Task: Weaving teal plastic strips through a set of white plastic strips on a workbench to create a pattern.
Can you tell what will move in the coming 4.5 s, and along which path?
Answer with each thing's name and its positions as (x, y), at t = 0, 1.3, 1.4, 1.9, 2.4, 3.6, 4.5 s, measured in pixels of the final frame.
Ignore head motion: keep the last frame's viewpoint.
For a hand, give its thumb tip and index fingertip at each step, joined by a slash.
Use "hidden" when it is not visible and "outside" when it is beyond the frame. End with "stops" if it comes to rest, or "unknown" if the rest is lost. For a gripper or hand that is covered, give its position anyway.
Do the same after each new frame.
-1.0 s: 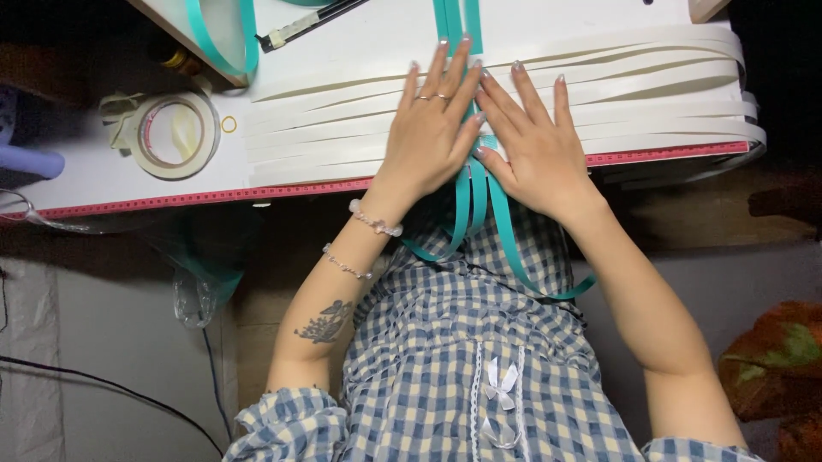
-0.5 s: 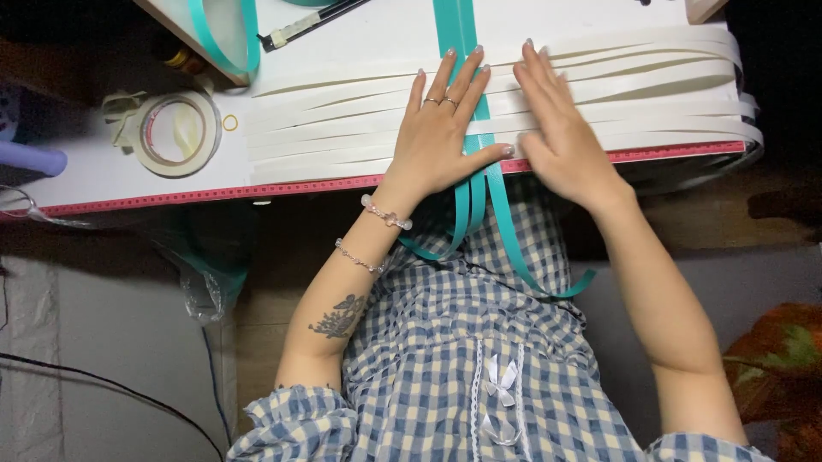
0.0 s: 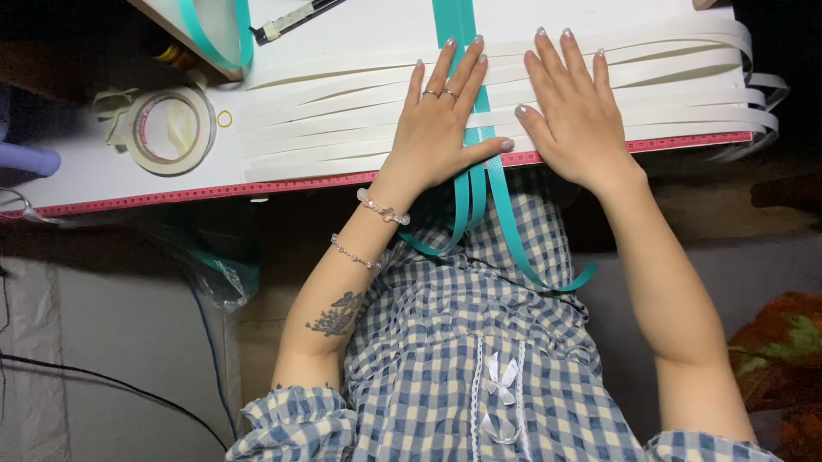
right hand: (520, 108)/(527, 50) (520, 109)/(511, 73) (517, 110)/(507, 68) (516, 110)/(507, 68) (529, 115)/(516, 73) (528, 102)/(512, 75) (510, 247)/(508, 252)

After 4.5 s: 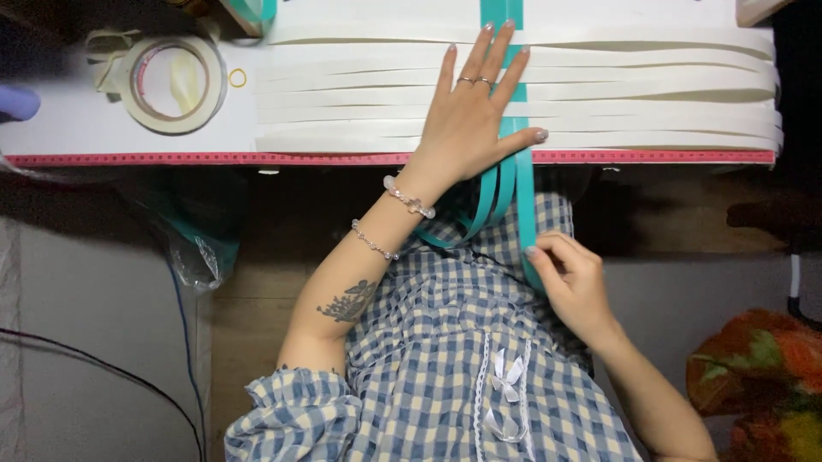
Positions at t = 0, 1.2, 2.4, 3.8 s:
teal plastic strip: (525, 177) (550, 175) stops
left hand: (547, 133)/(528, 47) (618, 151)/(596, 45) (181, 237)/(191, 230) (203, 216)/(197, 206)
right hand: (530, 246)/(527, 250) (398, 337)/(413, 333) (670, 269)/(654, 269) (687, 280)/(674, 278)

